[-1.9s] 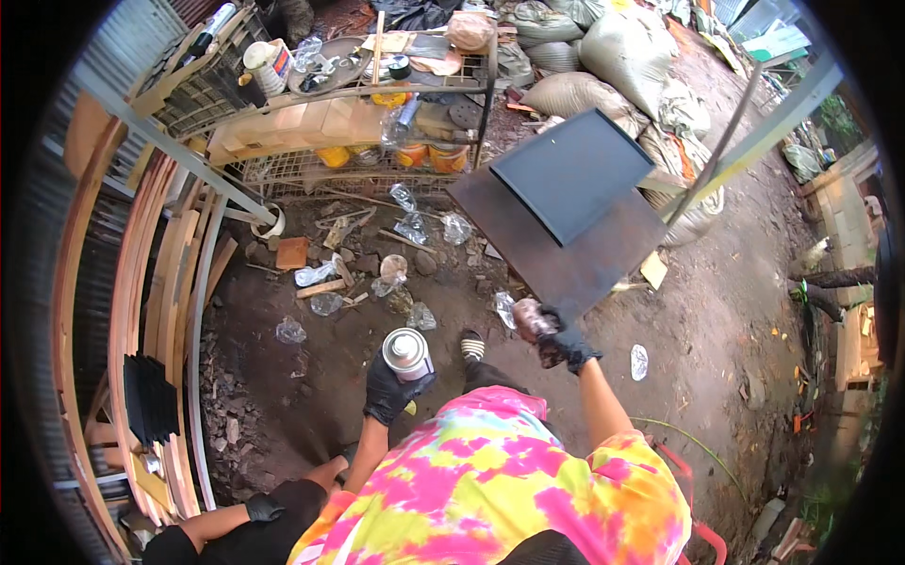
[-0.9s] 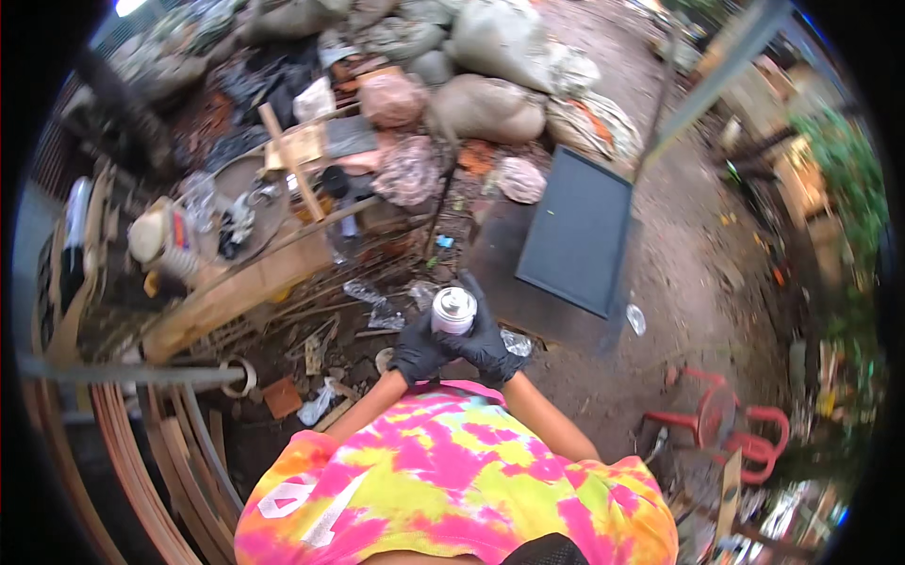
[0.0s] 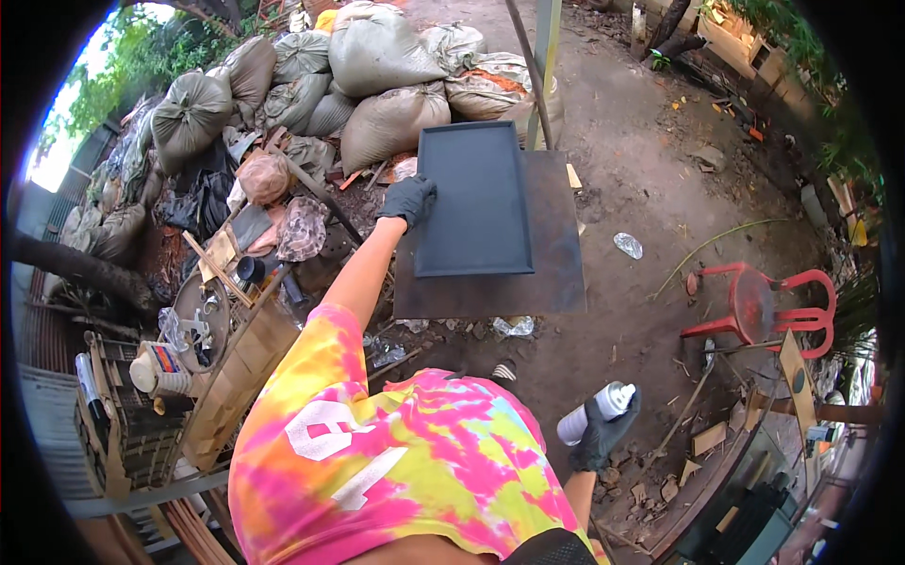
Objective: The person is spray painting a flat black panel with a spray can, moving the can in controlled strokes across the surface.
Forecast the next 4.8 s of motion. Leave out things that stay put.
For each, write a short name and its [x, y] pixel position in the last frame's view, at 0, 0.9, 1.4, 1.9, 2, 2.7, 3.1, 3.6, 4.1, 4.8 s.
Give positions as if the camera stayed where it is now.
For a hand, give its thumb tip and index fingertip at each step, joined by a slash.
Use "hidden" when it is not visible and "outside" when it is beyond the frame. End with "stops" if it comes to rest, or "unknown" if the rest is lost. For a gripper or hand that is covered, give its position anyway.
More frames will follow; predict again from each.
white spray can: [595, 414] [584, 400] [571, 424] [621, 447] [637, 439] [678, 483] [632, 462] [592, 393] [511, 305] [532, 271]
black rimmed panel: [474, 199] [476, 203] [474, 203] [470, 196] [471, 192] [476, 181] [475, 175] [481, 182] stops
left hand: [431, 197]/[429, 192] [402, 296]/[408, 295] [433, 322]/[437, 310] [401, 283]/[415, 285] [414, 288]/[428, 288] [446, 305]/[453, 295] [432, 271]/[447, 276] [485, 316]/[505, 302] [490, 352]/[511, 329] [501, 361]/[504, 296]
right hand: [592, 403]/[633, 389] [600, 409]/[651, 368] [600, 429]/[636, 398] [653, 447]/[688, 448] [676, 443]/[698, 457] [684, 480]/[753, 487] [627, 437]/[701, 446] [570, 376]/[640, 371] [564, 424]/[618, 368] [520, 260]/[575, 198]

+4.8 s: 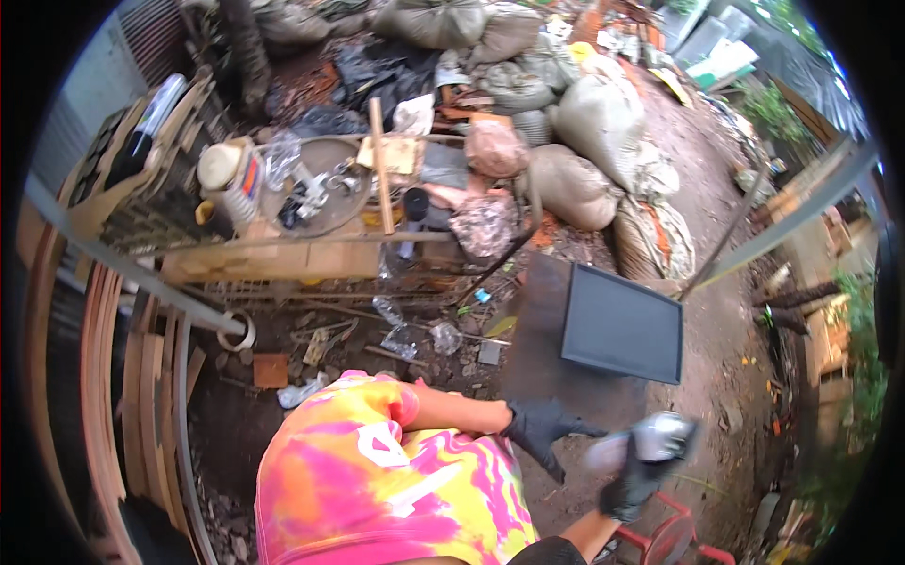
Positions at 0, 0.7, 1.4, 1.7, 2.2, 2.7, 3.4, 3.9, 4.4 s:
white spray can: [639, 444] [633, 473] [576, 487] [561, 486] [539, 476] [554, 467] [611, 422] [611, 433] [622, 434]
black rimmed panel: [622, 323] [625, 325] [613, 334] [611, 329] [603, 314] [597, 315] [603, 326] [587, 320] [585, 302]
dark brown turntable board: [577, 347] [580, 351] [562, 363] [558, 362] [554, 364] [549, 362] [562, 358] [541, 368] [541, 353]
left hand: [561, 474]/[595, 434] [507, 405]/[511, 391] [507, 373]/[533, 340] [510, 374]/[531, 338] [508, 376]/[537, 337] [506, 374]/[532, 337] [510, 353]/[525, 328] [502, 363]/[517, 328] [498, 368]/[528, 320]
right hand: [646, 436]/[694, 424] [652, 468]/[689, 467] [607, 482]/[625, 489] [588, 483]/[599, 485] [564, 472]/[585, 479] [568, 461]/[591, 468] [620, 414]/[655, 415] [615, 424]/[644, 432] [628, 423]/[654, 431]

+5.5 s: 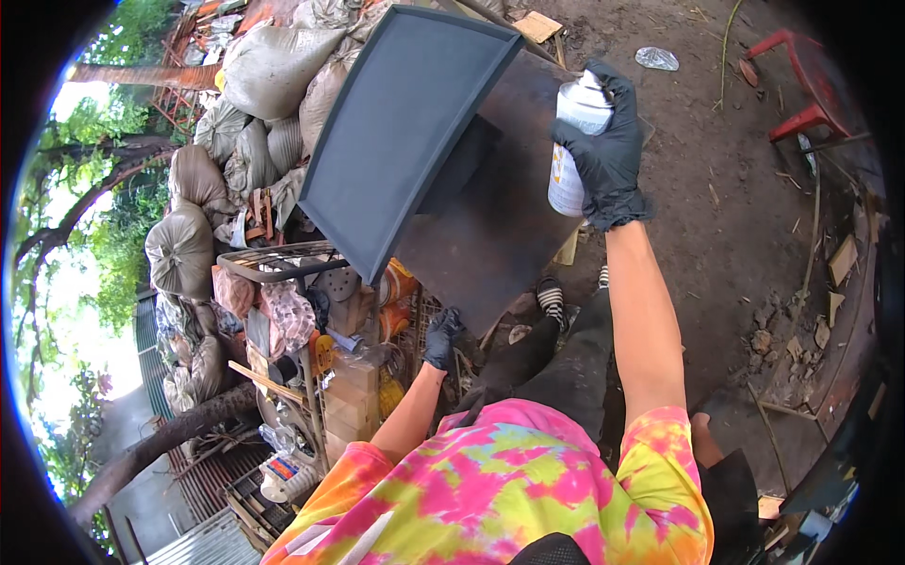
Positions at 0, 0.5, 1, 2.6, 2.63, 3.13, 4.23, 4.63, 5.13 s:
white spray can: [577, 144] [577, 125] [565, 150] [550, 158] [547, 164] [515, 248] [545, 321] [574, 297] [568, 309]
black rimmed panel: [403, 138] [401, 138] [398, 139] [398, 140] [397, 141] [393, 129] [381, 154] [392, 166] [407, 177]
left hand: [452, 310]/[456, 306] [453, 311]/[458, 306] [457, 310]/[462, 304] [457, 309]/[463, 303] [457, 309]/[462, 303] [469, 310]/[477, 304] [471, 282]/[491, 273] [493, 280]/[514, 276] [530, 301]/[546, 289]
right hand: [556, 124]/[586, 71] [559, 99]/[588, 54] [550, 130]/[577, 82] [529, 143]/[552, 92] [526, 150]/[548, 99] [494, 248]/[507, 196] [525, 320]/[550, 280] [551, 292]/[589, 252] [544, 307]/[579, 269]

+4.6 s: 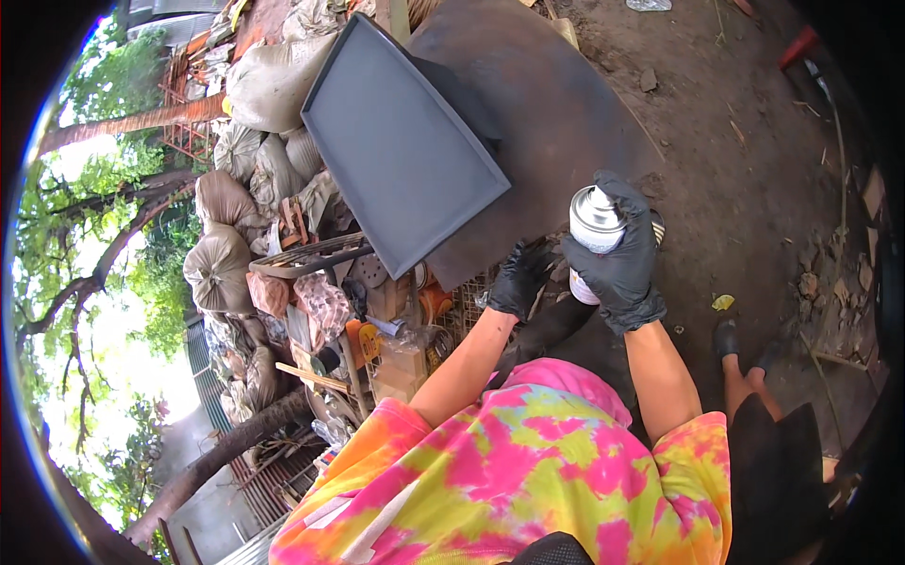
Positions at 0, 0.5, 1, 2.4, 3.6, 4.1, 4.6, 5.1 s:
white spray can: [595, 237] [590, 252] [576, 301] [610, 228] [580, 327] [617, 276] [608, 275] [585, 302]
black rimmed panel: [400, 145] [416, 153] [415, 147] [428, 121] [412, 126] [421, 123] [432, 114] [426, 104]
dark brown turntable board: [512, 134] [508, 137] [498, 144] [515, 142] [501, 136] [501, 134] [499, 137] [496, 147]
left hand: [521, 242]/[543, 236] [561, 257]/[577, 244] [555, 314]/[563, 290] [551, 286]/[554, 264] [531, 275]/[537, 264] [558, 255]/[559, 229] [552, 257]/[556, 233] [571, 262]/[580, 254]
right hand: [571, 237]/[601, 185] [566, 254]/[593, 205] [552, 308]/[574, 273] [586, 222]/[625, 176] [554, 337]/[582, 297] [588, 275]/[637, 233] [577, 275]/[621, 227] [556, 309]/[589, 264]

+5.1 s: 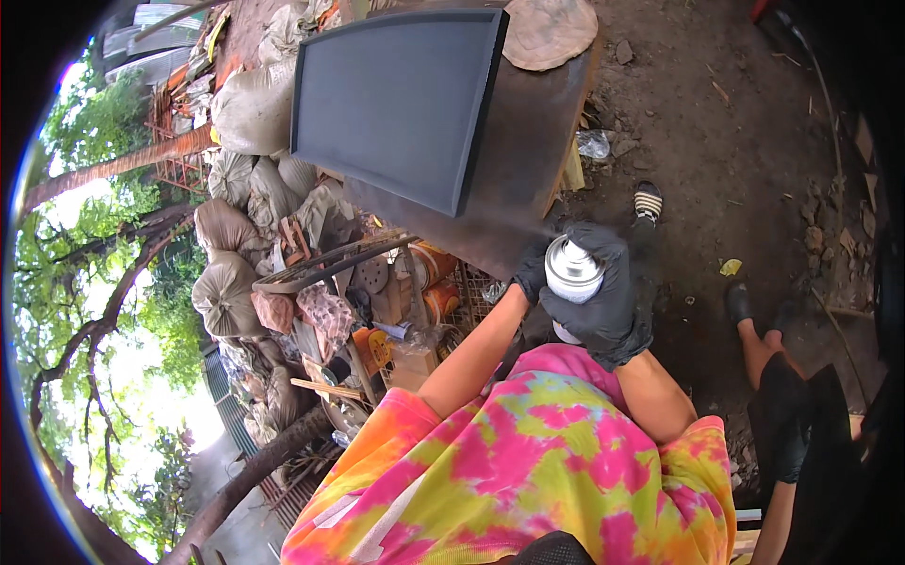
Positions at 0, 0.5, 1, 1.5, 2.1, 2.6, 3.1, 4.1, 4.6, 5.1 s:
white spray can: [574, 280] [583, 270] [611, 247] [619, 271] [545, 291] [482, 279] [520, 260] [514, 203] [409, 196] [369, 257]
black rimmed panel: [399, 107] [395, 107] [431, 110] [465, 92] [470, 83] [469, 65] [472, 46] [439, 70] [449, 54] [449, 56]
dark brown turntable board: [474, 138] [472, 131] [471, 130] [470, 137] [475, 136] [462, 145] [472, 126] [466, 145] [471, 127] [479, 121]
left hand: [565, 243]/[573, 234] [572, 237]/[569, 210] [531, 258]/[528, 244] [484, 235]/[489, 223] [465, 218]/[473, 210] [517, 217]/[522, 216] [545, 244]/[544, 236] [459, 242]/[466, 231] [517, 228]/[527, 224] [546, 260]/[552, 245]
right hand: [547, 290]/[573, 240] [556, 282]/[584, 225] [584, 260]/[617, 193] [608, 276]/[604, 210] [553, 290]/[506, 258] [494, 279]/[446, 246] [524, 259]/[483, 196] [514, 207]/[482, 148] [420, 204]/[378, 164] [391, 267]/[342, 243]

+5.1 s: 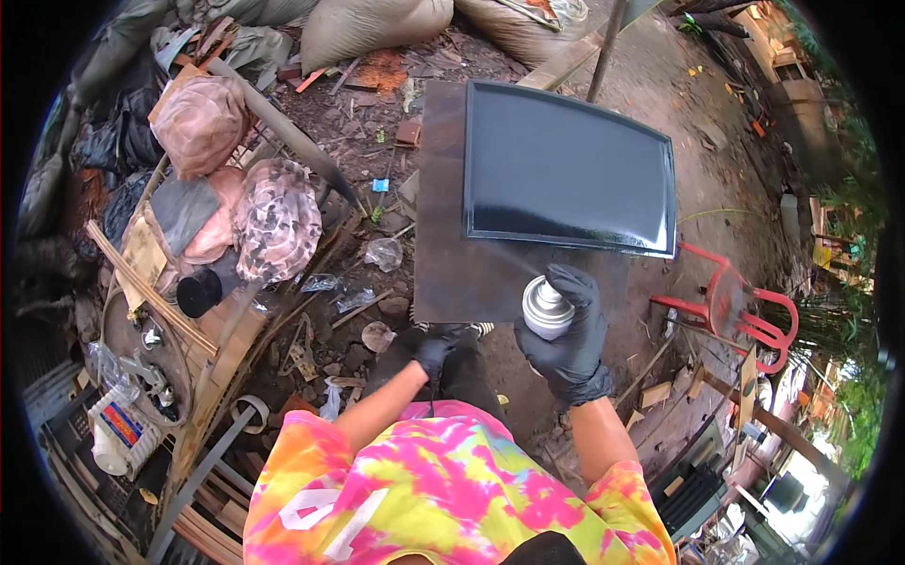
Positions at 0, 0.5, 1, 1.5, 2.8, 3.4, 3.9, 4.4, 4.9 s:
white spray can: [547, 309] [572, 365] [550, 344] [538, 346] [560, 327] [557, 367] [566, 385] [560, 347] [569, 375]
black rimmed panel: [568, 169] [555, 179] [558, 189] [564, 184] [558, 203] [563, 217] [567, 217] [584, 206] [584, 205]
left hand: [455, 332]/[464, 324] [450, 312]/[452, 302] [440, 286]/[445, 277] [384, 251]/[390, 247] [452, 325]/[458, 318] [422, 284]/[428, 278] [476, 319]/[481, 315] [406, 250]/[388, 237] [395, 258]/[382, 248]
right hand: [529, 319]/[555, 281] [552, 363]/[584, 330] [531, 343]/[559, 310] [517, 350]/[547, 311] [540, 325]/[569, 290] [532, 368]/[571, 330] [550, 381]/[580, 354] [540, 347]/[575, 312] [549, 365]/[588, 339]

